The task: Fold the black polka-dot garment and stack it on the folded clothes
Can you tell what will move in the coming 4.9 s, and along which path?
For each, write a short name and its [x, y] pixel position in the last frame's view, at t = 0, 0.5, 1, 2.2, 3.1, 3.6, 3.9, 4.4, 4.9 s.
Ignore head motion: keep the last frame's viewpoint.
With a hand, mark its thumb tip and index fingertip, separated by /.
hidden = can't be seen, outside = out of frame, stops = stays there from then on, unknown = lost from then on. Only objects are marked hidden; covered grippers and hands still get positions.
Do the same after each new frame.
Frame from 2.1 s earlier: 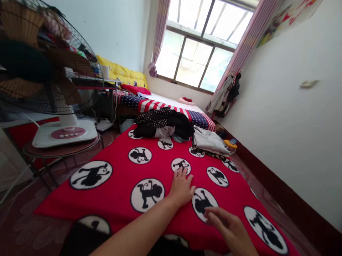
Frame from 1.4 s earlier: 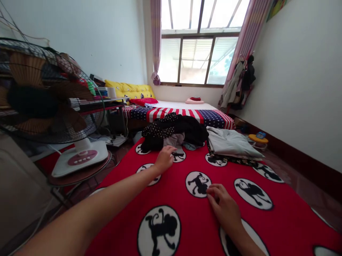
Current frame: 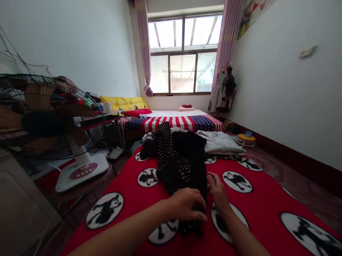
black garment with polka-dot sleeves: [182, 165] [183, 166] [173, 180] [189, 181] [174, 182] [173, 178] [173, 178] [177, 175] [180, 177]
left hand: [209, 222]/[207, 211] [172, 178]/[171, 174] [160, 211]/[152, 213] [172, 182]/[169, 168] [137, 171]/[137, 165] [178, 255]/[187, 215] [170, 223]/[175, 224] [156, 167]/[156, 167] [179, 195]/[176, 196]
right hand: [209, 175]/[207, 173] [197, 184]/[200, 172] [198, 183]/[198, 180] [243, 176]/[242, 177] [234, 178]/[238, 174] [200, 203]/[197, 187] [212, 194]/[208, 191] [212, 182]/[211, 179] [197, 209]/[194, 181]

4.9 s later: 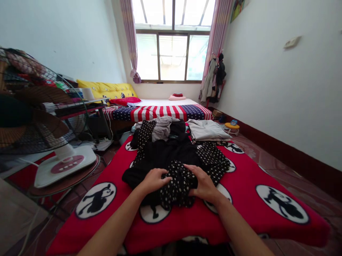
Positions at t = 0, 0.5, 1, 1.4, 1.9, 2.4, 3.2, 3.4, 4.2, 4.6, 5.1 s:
black garment with polka-dot sleeves: [172, 164] [172, 176] [170, 178] [177, 180] [175, 180] [174, 164] [176, 171] [174, 178] [178, 181] [171, 178] [174, 168]
left hand: [172, 179]/[169, 181] [165, 155]/[155, 142] [150, 138]/[149, 133] [187, 150]/[188, 145] [169, 169]/[174, 159] [139, 153]/[139, 145] [122, 176]/[134, 165] [126, 179]/[132, 172] [154, 167]/[157, 164] [141, 151]/[143, 148] [168, 170]/[166, 160]
right hand: [189, 190]/[186, 166] [191, 185]/[186, 179] [191, 183]/[185, 172] [194, 179]/[190, 171] [192, 182]/[188, 174] [215, 148]/[209, 141] [235, 172]/[226, 167] [245, 181]/[236, 177] [209, 164]/[201, 156] [211, 145]/[208, 140] [193, 170]/[191, 159]

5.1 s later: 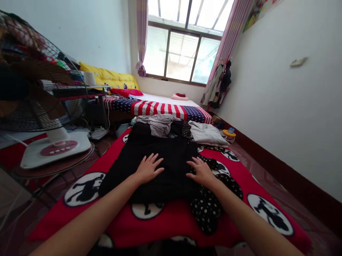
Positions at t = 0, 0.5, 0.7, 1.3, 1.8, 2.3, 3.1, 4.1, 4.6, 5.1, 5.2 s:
right hand: [189, 172]/[188, 161] [206, 171]/[202, 168] stops

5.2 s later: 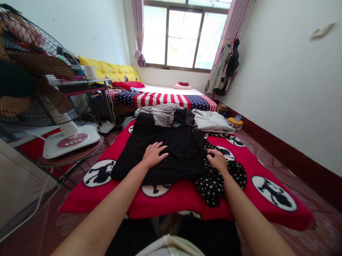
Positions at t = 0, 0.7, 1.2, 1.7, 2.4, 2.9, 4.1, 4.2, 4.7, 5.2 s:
black garment with polka-dot sleeves: [173, 153] [174, 153] [173, 153] [176, 153] [172, 152] [178, 154] [176, 155] [176, 155] [178, 155] [177, 142]
right hand: [209, 155]/[206, 153] [222, 149]/[219, 150] [201, 149]/[205, 147] [217, 138]/[220, 137] [210, 164]/[214, 163] [252, 154]/[249, 153] [212, 187]/[209, 176] [215, 193]/[211, 176] [243, 180]/[226, 180] [209, 149]/[207, 146]

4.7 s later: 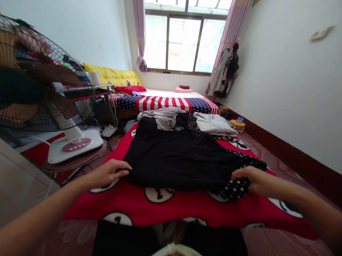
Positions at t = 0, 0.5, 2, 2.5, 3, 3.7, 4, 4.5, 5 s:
black garment with polka-dot sleeves: [182, 159] [180, 145] [176, 155] [178, 153] [174, 151] [176, 150] stops
left hand: [130, 171]/[132, 172] [149, 150]/[150, 144] [134, 147]/[132, 147] [134, 154]/[132, 157] unknown
right hand: [249, 185]/[231, 185] [213, 153]/[210, 150] [228, 166]/[222, 155] [286, 154]/[292, 155] [218, 135]/[216, 135] [228, 159]/[232, 164] [217, 153]/[215, 152] [197, 149]/[198, 152] [194, 152]/[196, 153]

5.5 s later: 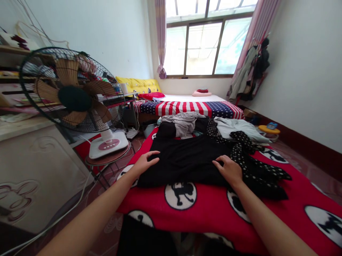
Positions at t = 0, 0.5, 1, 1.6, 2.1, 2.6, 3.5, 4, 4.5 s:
left hand: [159, 157]/[158, 151] [162, 147]/[157, 144] [155, 138]/[155, 139] [150, 155]/[148, 156] [174, 151]/[174, 146] [206, 163]/[202, 160] [165, 158]/[164, 154] [154, 162]/[142, 168] [145, 165]/[144, 159]

